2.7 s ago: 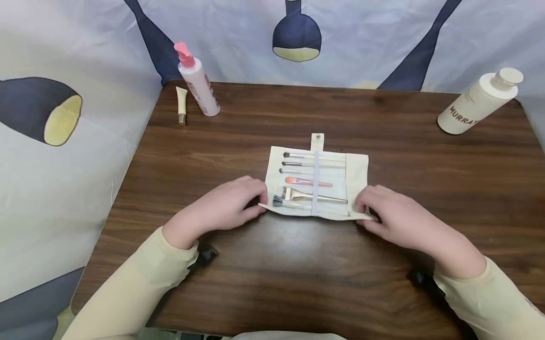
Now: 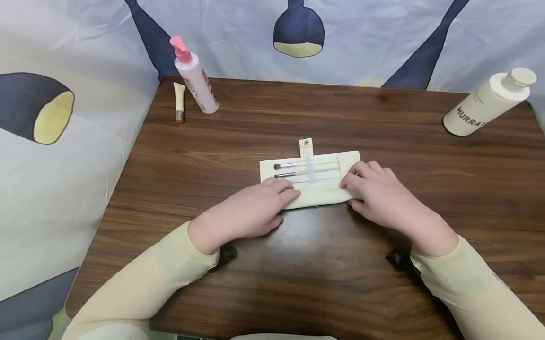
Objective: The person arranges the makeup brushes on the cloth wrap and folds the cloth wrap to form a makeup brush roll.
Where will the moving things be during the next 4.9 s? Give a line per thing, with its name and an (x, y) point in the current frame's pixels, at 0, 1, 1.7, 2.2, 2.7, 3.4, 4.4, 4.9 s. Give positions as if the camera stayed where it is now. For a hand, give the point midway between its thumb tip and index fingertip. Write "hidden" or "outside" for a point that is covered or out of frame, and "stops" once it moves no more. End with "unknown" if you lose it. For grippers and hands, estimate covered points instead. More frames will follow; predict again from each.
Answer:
left hand: (284, 204) (272, 178) (292, 207) (289, 206) (290, 206) stops
right hand: (341, 195) (350, 185) (350, 181) (329, 184) (317, 173) (307, 166) (308, 176) (307, 188)

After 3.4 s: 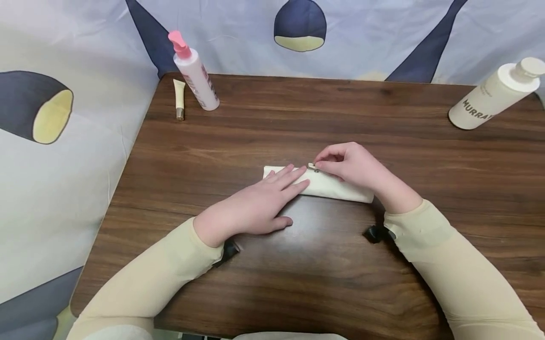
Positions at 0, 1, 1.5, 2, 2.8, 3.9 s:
right hand: (310, 163) (310, 173) (310, 185) (312, 183) (325, 190) (456, 196)

